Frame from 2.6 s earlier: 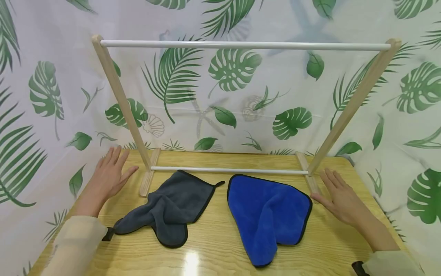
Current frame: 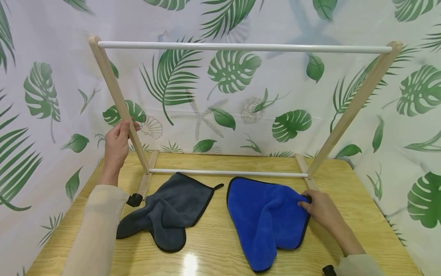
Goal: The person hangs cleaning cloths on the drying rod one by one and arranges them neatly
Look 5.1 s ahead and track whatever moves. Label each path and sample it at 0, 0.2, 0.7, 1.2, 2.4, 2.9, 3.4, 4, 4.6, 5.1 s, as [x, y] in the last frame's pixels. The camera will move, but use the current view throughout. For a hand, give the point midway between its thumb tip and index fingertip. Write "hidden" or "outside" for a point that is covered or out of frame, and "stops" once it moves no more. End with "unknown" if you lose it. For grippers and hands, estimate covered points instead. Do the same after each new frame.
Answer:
blue cleaning cloth: [267, 217] [268, 216] [268, 214] [271, 207] [283, 186] [288, 168] [300, 153] [302, 136] [309, 111] [311, 95]
right hand: [299, 197] [300, 187] [296, 176] [293, 165] [299, 138] [305, 124] [311, 102] [315, 78] [324, 50] [327, 33]

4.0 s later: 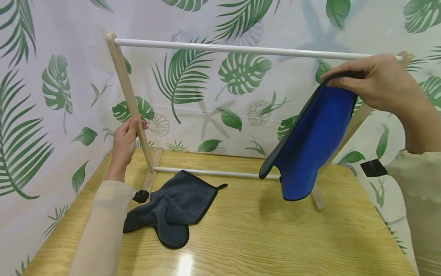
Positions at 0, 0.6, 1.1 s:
blue cleaning cloth: [311, 140] [319, 115] [322, 100]
right hand: [326, 83] [336, 57] [339, 40]

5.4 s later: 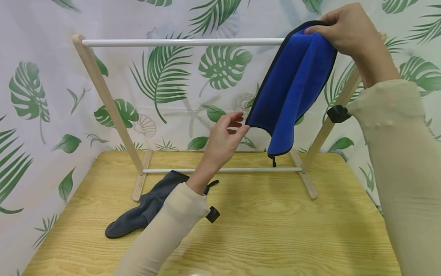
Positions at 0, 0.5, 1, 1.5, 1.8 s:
blue cleaning cloth: [292, 84] [293, 83] [289, 86] [280, 96] [271, 95]
left hand: [251, 121] [257, 121] [253, 122] [238, 118] [226, 105]

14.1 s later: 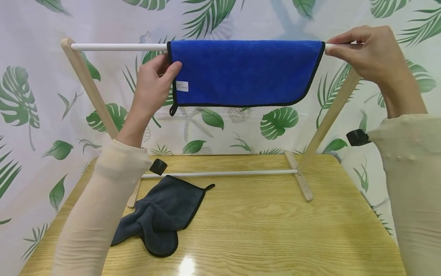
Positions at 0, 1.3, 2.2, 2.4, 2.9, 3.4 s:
blue cleaning cloth: [243, 73] [234, 74] [200, 74] [191, 74] [172, 75] [162, 76]
left hand: [191, 66] [183, 64] [151, 64] [143, 65] [124, 64] [111, 63]

